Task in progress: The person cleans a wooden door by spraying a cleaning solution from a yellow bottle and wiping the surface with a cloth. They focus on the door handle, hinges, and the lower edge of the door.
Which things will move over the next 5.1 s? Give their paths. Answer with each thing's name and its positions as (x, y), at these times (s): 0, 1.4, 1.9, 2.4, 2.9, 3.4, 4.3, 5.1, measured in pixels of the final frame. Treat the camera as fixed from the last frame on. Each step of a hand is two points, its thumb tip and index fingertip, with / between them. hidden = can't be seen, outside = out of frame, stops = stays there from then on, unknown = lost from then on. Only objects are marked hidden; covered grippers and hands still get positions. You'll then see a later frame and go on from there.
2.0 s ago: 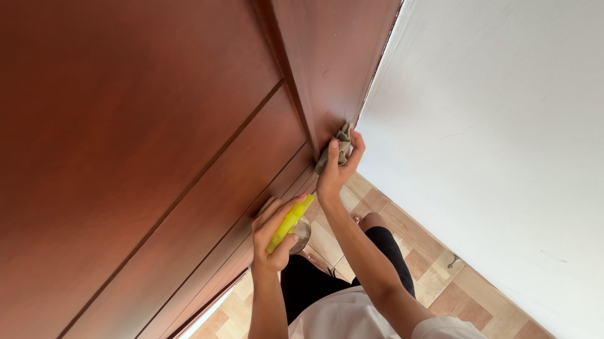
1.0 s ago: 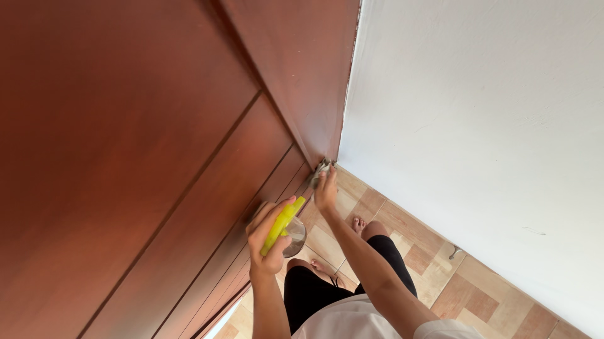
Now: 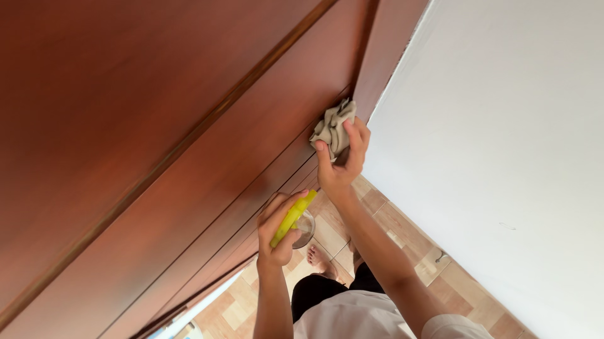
gray cleaning cloth: (333, 127) (315, 163) (341, 133) (324, 162) (357, 129) (337, 164) (326, 166) (310, 180)
clear spray bottle with yellow trigger head: (296, 222) (316, 209) (305, 223) (298, 228) (308, 228) (309, 226) (281, 248) (269, 261)
left hand: (297, 235)/(301, 193) (316, 204)/(321, 185) (308, 230)/(308, 191) (297, 239)/(299, 202) (307, 239)/(314, 201) (307, 236)/(313, 198) (280, 259)/(283, 221) (265, 278)/(278, 235)
right hand: (320, 140)/(347, 123) (320, 176)/(323, 162) (344, 135)/(356, 119) (324, 168)/(326, 161) (364, 130)/(378, 109) (343, 163)/(352, 147) (328, 165)/(333, 157) (311, 181)/(312, 180)

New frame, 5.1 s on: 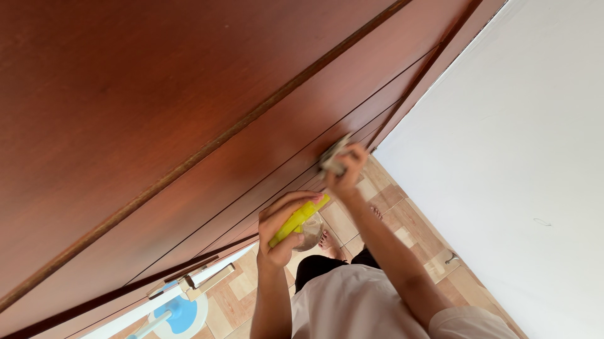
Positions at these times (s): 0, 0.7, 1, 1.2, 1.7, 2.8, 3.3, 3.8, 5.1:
gray cleaning cloth: (334, 156) (303, 166) (386, 103) (379, 101) (404, 100) (413, 95) (379, 149) (379, 129) (340, 177)
clear spray bottle with yellow trigger head: (301, 224) (279, 225) (291, 221) (310, 215) (347, 212) (389, 220) (393, 240) (401, 238) (337, 270)
left hand: (296, 240)/(311, 200) (274, 242)/(289, 202) (288, 235)/(300, 197) (308, 229)/(318, 190) (347, 225)/(353, 184) (393, 239)/(384, 191) (400, 257)/(384, 211) (409, 256)/(392, 207) (339, 282)/(320, 242)
right hand: (334, 158)/(338, 156) (297, 173)/(304, 172) (384, 111)/(394, 101) (369, 110)/(382, 109) (392, 103)/(403, 102) (390, 114)/(406, 115) (368, 164)/(366, 169) (366, 155)/(373, 161) (335, 198)/(321, 200)

